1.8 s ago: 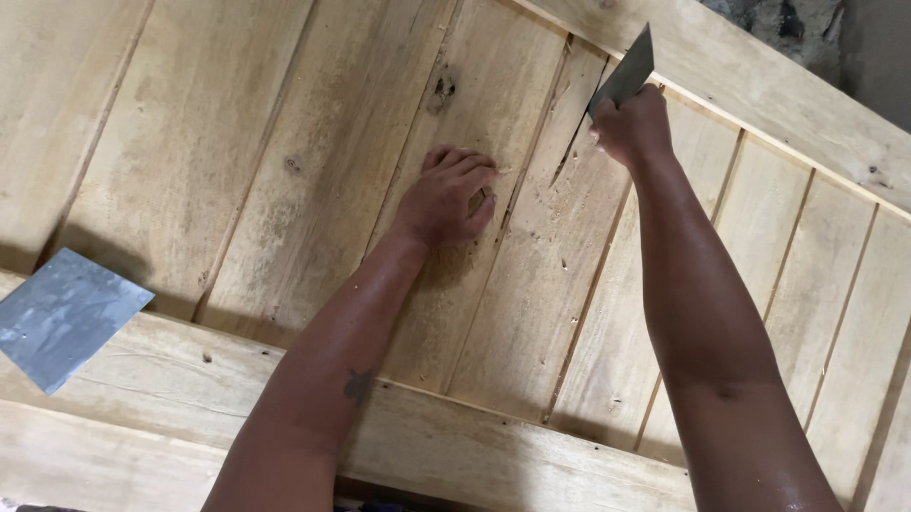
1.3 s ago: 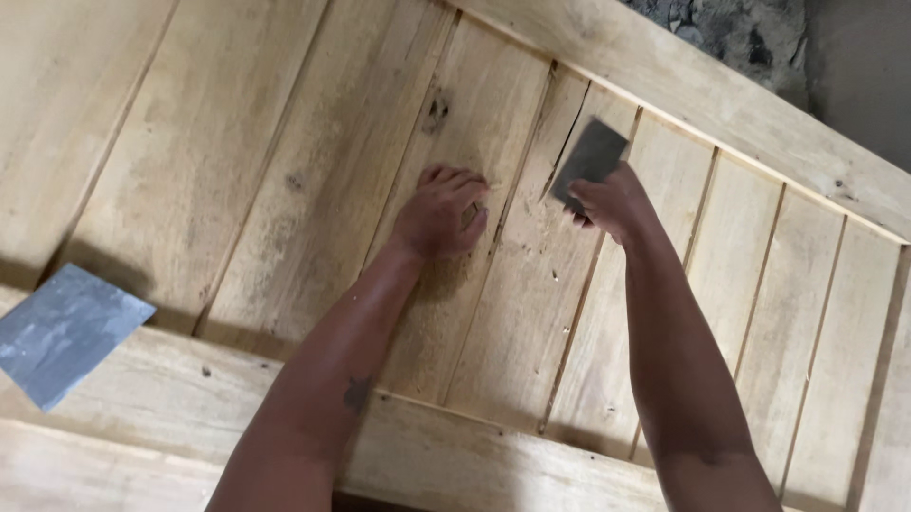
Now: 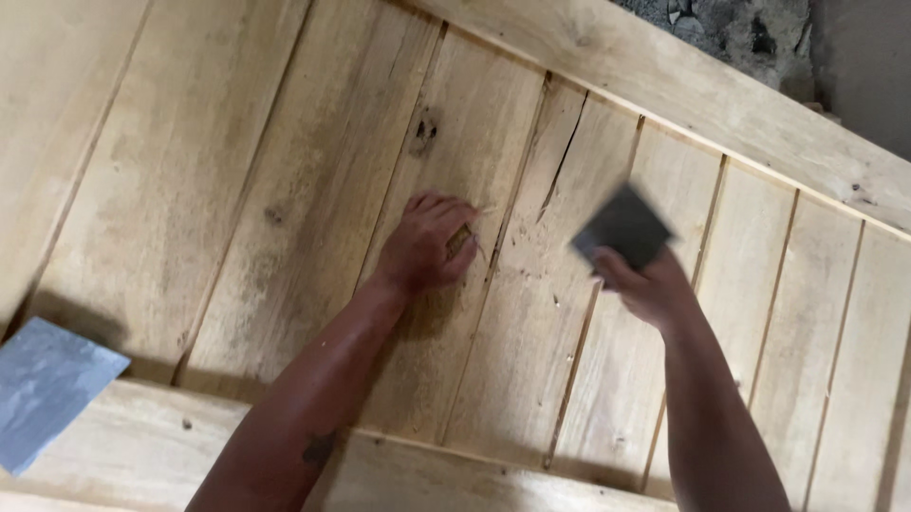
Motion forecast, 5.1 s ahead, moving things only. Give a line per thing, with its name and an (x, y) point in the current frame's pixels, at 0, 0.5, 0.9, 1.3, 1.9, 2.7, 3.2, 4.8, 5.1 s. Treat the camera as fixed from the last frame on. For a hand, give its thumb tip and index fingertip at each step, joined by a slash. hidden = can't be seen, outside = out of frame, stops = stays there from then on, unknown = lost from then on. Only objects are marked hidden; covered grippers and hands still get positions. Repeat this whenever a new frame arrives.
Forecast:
dark gray metal scraper: (622, 235) (648, 285) (651, 248) (614, 122) (606, 119) outside outside outside outside
left hand: (471, 241)/(473, 216) (542, 152)/(549, 123) (560, 177)/(574, 140) (491, 319)/(500, 281) (436, 298)/(432, 237) (426, 354)/(424, 297) (418, 367)/(412, 353) unknown
right hand: (600, 257)/(597, 253) (635, 285)/(628, 283) (630, 250)/(629, 244) (591, 137)/(591, 142) (586, 138)/(601, 149) outside outside outside outside

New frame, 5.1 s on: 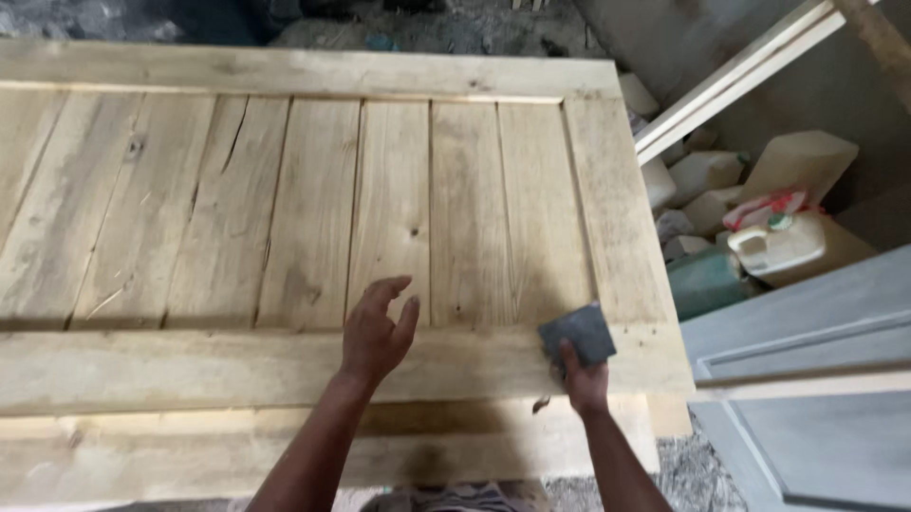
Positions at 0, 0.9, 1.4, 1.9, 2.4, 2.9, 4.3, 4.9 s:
dark gray metal scraper: (576, 340) (788, 316) (792, 333) (811, 335) (586, 398) (399, 350) (236, 337) outside
left hand: (416, 293)/(407, 272) (545, 326)/(537, 293) (662, 444)/(659, 430) (655, 441)/(675, 410) outside outside outside outside
right hand: (564, 344)/(574, 329) (761, 308)/(757, 309) (785, 326)/(768, 316) (772, 347)/(773, 319) (585, 410)/(582, 385) (398, 364)/(392, 342) (217, 354)/(238, 337) outside

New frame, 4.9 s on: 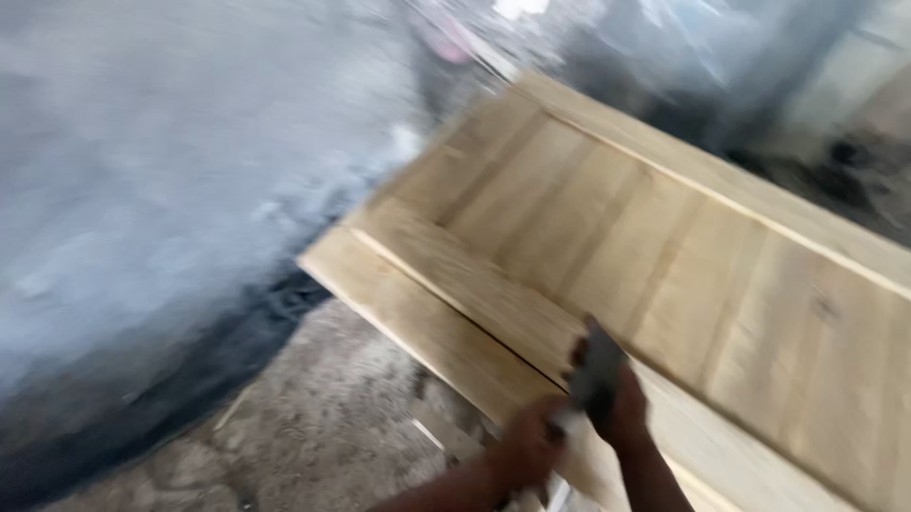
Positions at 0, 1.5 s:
light blue-gray metal scraper: (567, 421) outside
left hand: (565, 431)/(570, 403) outside
right hand: (619, 362)/(586, 332) outside

